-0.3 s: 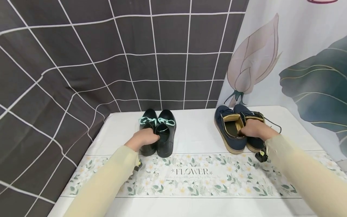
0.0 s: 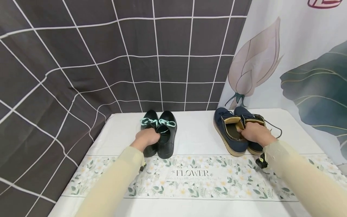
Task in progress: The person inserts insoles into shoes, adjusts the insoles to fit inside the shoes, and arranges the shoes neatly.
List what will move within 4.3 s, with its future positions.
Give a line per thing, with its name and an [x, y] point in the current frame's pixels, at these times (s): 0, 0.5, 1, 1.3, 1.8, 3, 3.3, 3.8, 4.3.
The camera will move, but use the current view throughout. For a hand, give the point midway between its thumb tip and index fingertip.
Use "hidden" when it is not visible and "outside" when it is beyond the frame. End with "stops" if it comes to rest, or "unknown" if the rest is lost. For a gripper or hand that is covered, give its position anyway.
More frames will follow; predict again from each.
pair of black shoes with mint laces: [159, 134] [158, 134] [158, 134] [158, 134] [158, 133] [157, 133] [157, 135] [161, 133] [167, 136]
pair of navy shoes with tan soles: [240, 131] [240, 131] [240, 131] [240, 131] [240, 131] [241, 130] [240, 130] [227, 130] [221, 133]
left hand: [158, 137] [157, 139] [157, 138] [157, 139] [157, 138] [156, 136] [155, 137] [160, 136] [166, 138]
right hand: [246, 134] [245, 133] [245, 133] [245, 133] [245, 133] [246, 131] [245, 131] [234, 129] [226, 133]

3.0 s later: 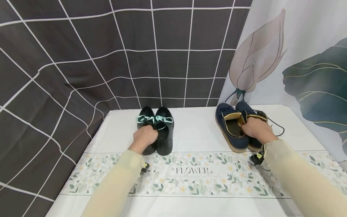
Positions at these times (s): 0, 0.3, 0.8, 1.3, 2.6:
pair of black shoes with mint laces: [156, 131] [156, 132] [160, 131] [166, 133] hidden
pair of navy shoes with tan soles: [242, 127] [241, 127] [228, 128] [222, 130] hidden
left hand: [155, 134] [154, 135] [159, 134] [165, 136] unknown
right hand: [247, 128] [246, 128] [235, 127] [227, 131] unknown

